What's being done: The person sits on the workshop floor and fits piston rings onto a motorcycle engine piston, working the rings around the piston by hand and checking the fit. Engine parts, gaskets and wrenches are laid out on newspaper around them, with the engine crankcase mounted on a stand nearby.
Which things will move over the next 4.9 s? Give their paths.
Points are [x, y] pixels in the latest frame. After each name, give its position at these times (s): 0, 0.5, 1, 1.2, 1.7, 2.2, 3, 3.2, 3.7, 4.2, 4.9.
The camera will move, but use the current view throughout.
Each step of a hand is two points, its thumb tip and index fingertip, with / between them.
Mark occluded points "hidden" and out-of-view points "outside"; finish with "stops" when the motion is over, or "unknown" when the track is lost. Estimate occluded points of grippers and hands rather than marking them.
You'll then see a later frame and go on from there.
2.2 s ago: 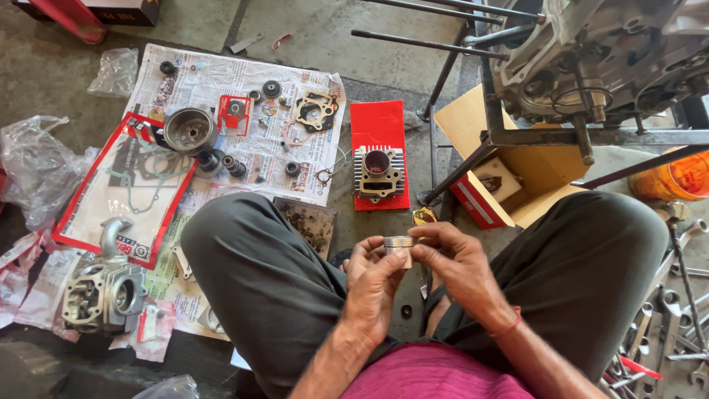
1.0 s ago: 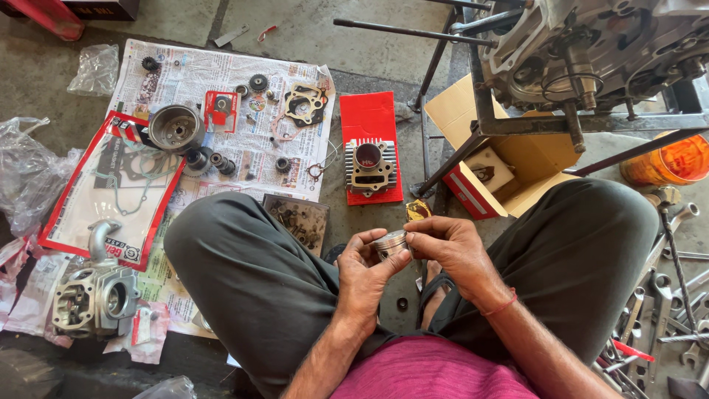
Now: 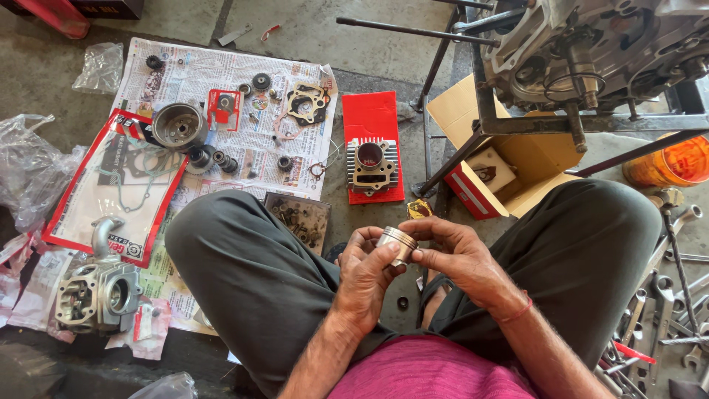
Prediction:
silver piston with rings: [395, 245] [392, 244] [391, 245] [397, 256] [407, 263] [410, 261] [408, 247] [407, 250] [412, 259] [413, 254] [397, 239]
left hand: [391, 246]/[383, 232] [383, 239]/[372, 233] [374, 233]/[385, 233] [383, 239]/[398, 248] [395, 250]/[396, 249] [404, 251]/[403, 245] [393, 255]/[400, 224] [400, 250]/[400, 229] [393, 239]/[408, 247] [396, 238]/[404, 241] [390, 240]/[384, 231]
right hand: [413, 255]/[401, 229] [411, 256]/[400, 227] [408, 253]/[394, 226] [416, 264]/[393, 238] [421, 267]/[399, 246] [422, 264]/[409, 254] [423, 268]/[409, 221] [426, 269]/[404, 231] [420, 276]/[406, 243] [421, 271]/[407, 240] [412, 251]/[402, 227]

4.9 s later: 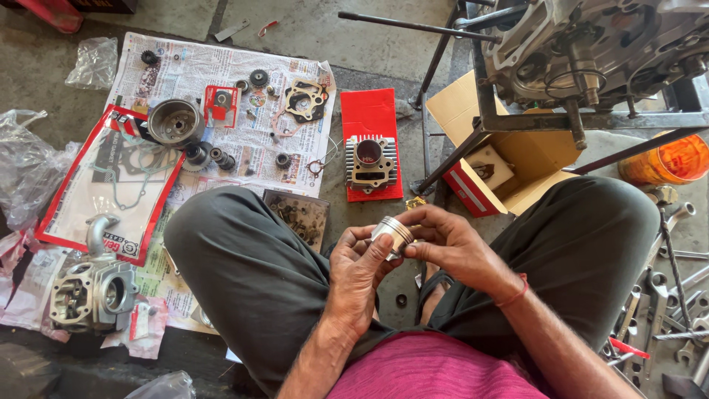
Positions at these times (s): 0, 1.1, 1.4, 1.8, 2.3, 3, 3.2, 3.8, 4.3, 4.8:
silver piston with rings: [391, 237] [390, 240] [390, 241] [393, 244] [393, 242] [392, 247] [392, 247] [398, 259] [393, 260] [380, 242]
left hand: [384, 239]/[379, 229] [409, 253]/[382, 236] [412, 254]/[382, 230] [412, 255]/[386, 233] [399, 248]/[393, 230] [411, 262]/[395, 235] [409, 261]/[395, 233] [386, 243]/[383, 245] [380, 242]/[379, 248] [363, 233]/[366, 232]
right hand: [406, 250]/[396, 225] [409, 234]/[397, 233] [408, 234]/[397, 235] [408, 232]/[399, 237] [408, 240]/[397, 237] [407, 241]/[401, 240] [406, 241]/[402, 239] [402, 247]/[393, 248] [404, 249]/[389, 244] [416, 244]/[404, 224]

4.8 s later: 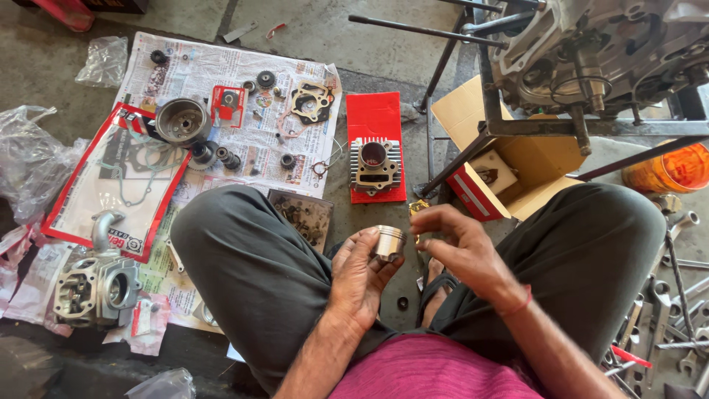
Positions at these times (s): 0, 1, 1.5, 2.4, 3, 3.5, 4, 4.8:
left hand: [371, 233]/[374, 233] [372, 238]/[373, 237] [372, 234]/[367, 223] [390, 243]/[382, 222] stops
right hand: [422, 245]/[411, 226] [406, 254]/[412, 248] [414, 249]/[418, 221] [400, 251]/[403, 218] [402, 247]/[404, 218] [400, 248]/[400, 226] stops

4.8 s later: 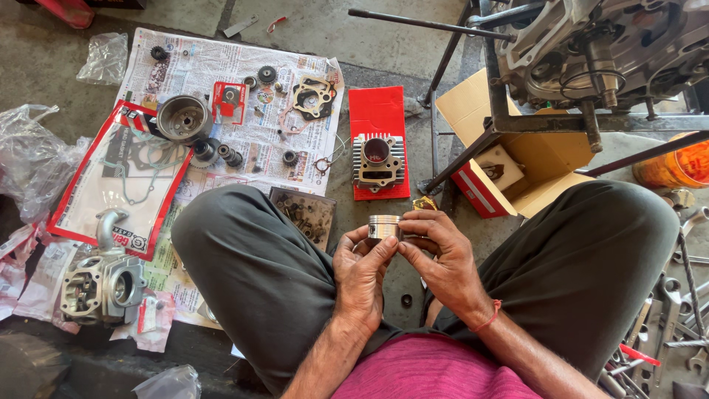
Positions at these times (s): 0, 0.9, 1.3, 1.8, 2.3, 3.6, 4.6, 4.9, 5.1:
silver piston with rings: [383, 229] [387, 232] [388, 232] [388, 232] [386, 231] [389, 232] [251, 219] [214, 230] [210, 233]
left hand: [388, 241]/[371, 227] [393, 241]/[374, 232] [394, 241]/[374, 230] [395, 241]/[375, 230] [391, 239]/[374, 230] [391, 239]/[373, 224] [249, 240]/[223, 216] [220, 253]/[190, 231] [215, 260]/[186, 236]
right hand: [401, 247]/[400, 226] [401, 250]/[399, 220] [401, 251]/[396, 222] [401, 251]/[395, 224] [402, 249]/[397, 226] [401, 253]/[403, 222] [285, 239]/[254, 185] [232, 243]/[220, 203] [230, 246]/[217, 208]

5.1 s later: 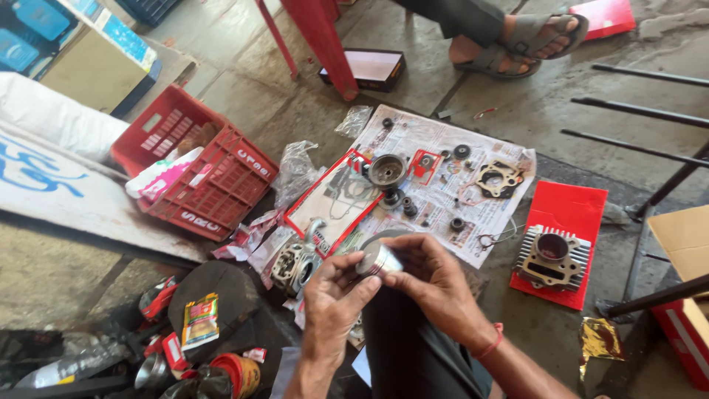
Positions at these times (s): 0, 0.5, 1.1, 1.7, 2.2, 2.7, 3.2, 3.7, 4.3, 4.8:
left hand: [375, 282]/[363, 257] [373, 277]/[365, 255] [365, 268]/[367, 248] [370, 260]/[374, 244] [370, 262]/[374, 245] [369, 266]/[373, 245] [371, 268]/[372, 247] [373, 270]/[372, 247] [380, 269]/[375, 246] [381, 269]/[363, 238]
right hand: [389, 277]/[391, 246] [390, 278]/[392, 251] [379, 282]/[390, 247] [384, 279]/[390, 249] [384, 279]/[390, 249] [384, 281]/[390, 251] [383, 284]/[391, 253] [382, 288]/[409, 245] stops

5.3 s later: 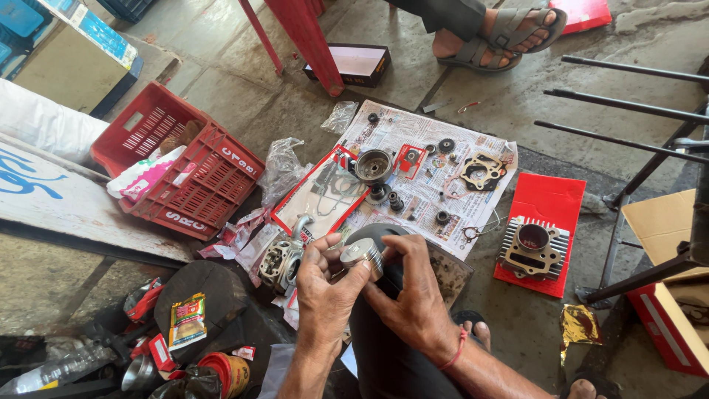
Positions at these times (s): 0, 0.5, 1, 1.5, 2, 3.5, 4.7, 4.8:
silver piston with rings: [362, 258] [385, 256] [533, 259] [617, 351] [588, 339] [578, 331] [573, 332] [572, 331]
left hand: [365, 263]/[341, 236] [388, 267]/[362, 220] [512, 286]/[520, 172] [599, 397]/[605, 269] [598, 380]/[600, 310] [591, 369]/[591, 309] [590, 366]/[586, 312] [588, 365]/[585, 312]
right hand: [363, 282]/[383, 235] [402, 277]/[377, 238] [556, 294]/[547, 244] [651, 372]/[639, 334] [620, 350]/[605, 323] [613, 340]/[592, 318] [609, 340]/[583, 322] [608, 341]/[584, 324]

